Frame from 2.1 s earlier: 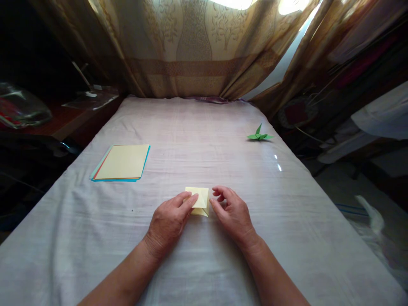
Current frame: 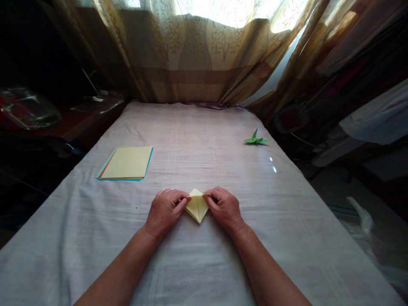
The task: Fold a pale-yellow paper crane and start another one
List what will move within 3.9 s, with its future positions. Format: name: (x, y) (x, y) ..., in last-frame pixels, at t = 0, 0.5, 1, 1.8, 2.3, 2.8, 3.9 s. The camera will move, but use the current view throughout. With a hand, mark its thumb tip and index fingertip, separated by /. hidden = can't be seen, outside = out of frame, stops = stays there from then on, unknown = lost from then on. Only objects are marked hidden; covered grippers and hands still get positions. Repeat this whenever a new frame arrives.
left hand: (187, 198)/(189, 200) (187, 195)/(188, 204) (186, 192)/(181, 207) (187, 192)/(185, 204) (189, 196)/(190, 201) (196, 197)/(193, 197) (197, 187)/(198, 188)

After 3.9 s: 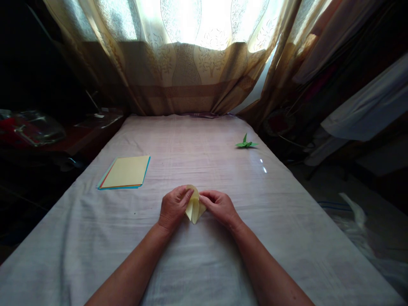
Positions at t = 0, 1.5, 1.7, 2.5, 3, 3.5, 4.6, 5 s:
left hand: (191, 190)/(193, 191) (182, 197)/(182, 197) (183, 199)/(184, 201) (183, 200)/(187, 203) (186, 200)/(188, 205) (186, 202)/(182, 208) (189, 200)/(187, 203) (185, 192)/(182, 205)
right hand: (200, 197)/(196, 196) (202, 197)/(199, 200) (201, 194)/(200, 201) stops

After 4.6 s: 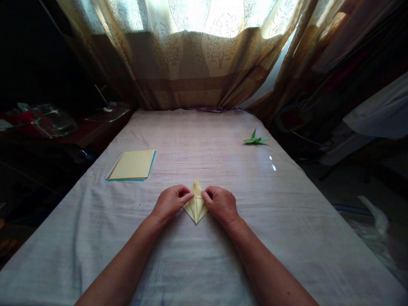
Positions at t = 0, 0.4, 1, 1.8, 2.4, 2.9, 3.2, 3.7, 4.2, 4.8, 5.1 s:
left hand: (193, 195)/(191, 197) (188, 187)/(185, 199) (192, 193)/(192, 198) (199, 221)/(203, 207) (199, 221)/(203, 207) (199, 220)/(203, 207) (200, 221)/(204, 207) stops
right hand: (204, 192)/(205, 199) (204, 192)/(205, 198) (205, 193)/(206, 200) (204, 186)/(201, 182) (199, 181)/(197, 183) (200, 179)/(198, 181) (192, 184)/(194, 178) (197, 183)/(195, 180) stops

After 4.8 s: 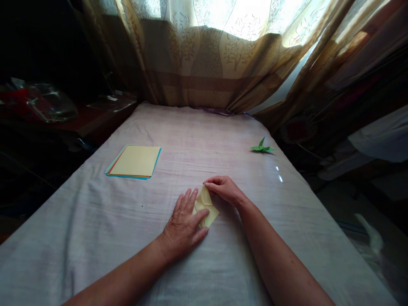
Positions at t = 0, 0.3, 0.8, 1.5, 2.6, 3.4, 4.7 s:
left hand: (206, 229)/(208, 214) (207, 230)/(208, 214) (208, 231)/(208, 213) (209, 229)/(209, 203) stops

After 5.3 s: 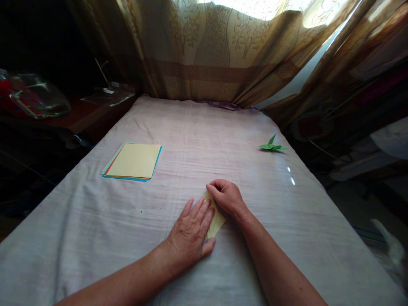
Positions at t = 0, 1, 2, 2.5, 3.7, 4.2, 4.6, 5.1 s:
left hand: (216, 240)/(214, 210) (215, 238)/(214, 210) (202, 215)/(208, 205) (202, 225)/(208, 208) (205, 229)/(210, 222) (207, 218)/(211, 215) (206, 218)/(211, 213) (204, 208)/(211, 203)
right hand: (208, 185)/(207, 193) (210, 184)/(210, 186) (215, 233)/(207, 224) (217, 240)/(210, 230) (214, 245)/(207, 236) (213, 247)/(204, 236) (213, 253)/(204, 242) (213, 262)/(203, 249)

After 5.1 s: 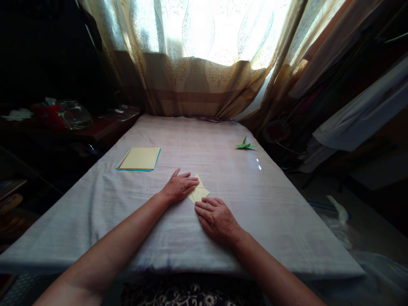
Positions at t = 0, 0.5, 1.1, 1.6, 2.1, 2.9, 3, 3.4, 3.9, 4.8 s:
pale-yellow folded origami paper: (198, 191) (196, 190) (196, 189) (199, 189) (199, 189) (197, 191) (196, 191) (196, 192) (206, 189) (205, 185)
left hand: (194, 187)/(200, 185) (194, 187)/(200, 184) (194, 179)/(199, 176) (193, 188)/(195, 175) (196, 195)/(203, 190) (196, 183)/(200, 179) (196, 184)/(198, 179) (195, 185)/(200, 181) (194, 181)/(193, 182) (195, 184)/(199, 182)
right hand: (200, 216)/(193, 210) (196, 209)/(191, 197) (194, 222)/(192, 204) (194, 222)/(191, 203) (194, 222)/(191, 202) (196, 220)/(192, 206) (200, 213)/(195, 206) (205, 196)/(208, 194) (215, 178)/(212, 177) (208, 188)/(204, 186)

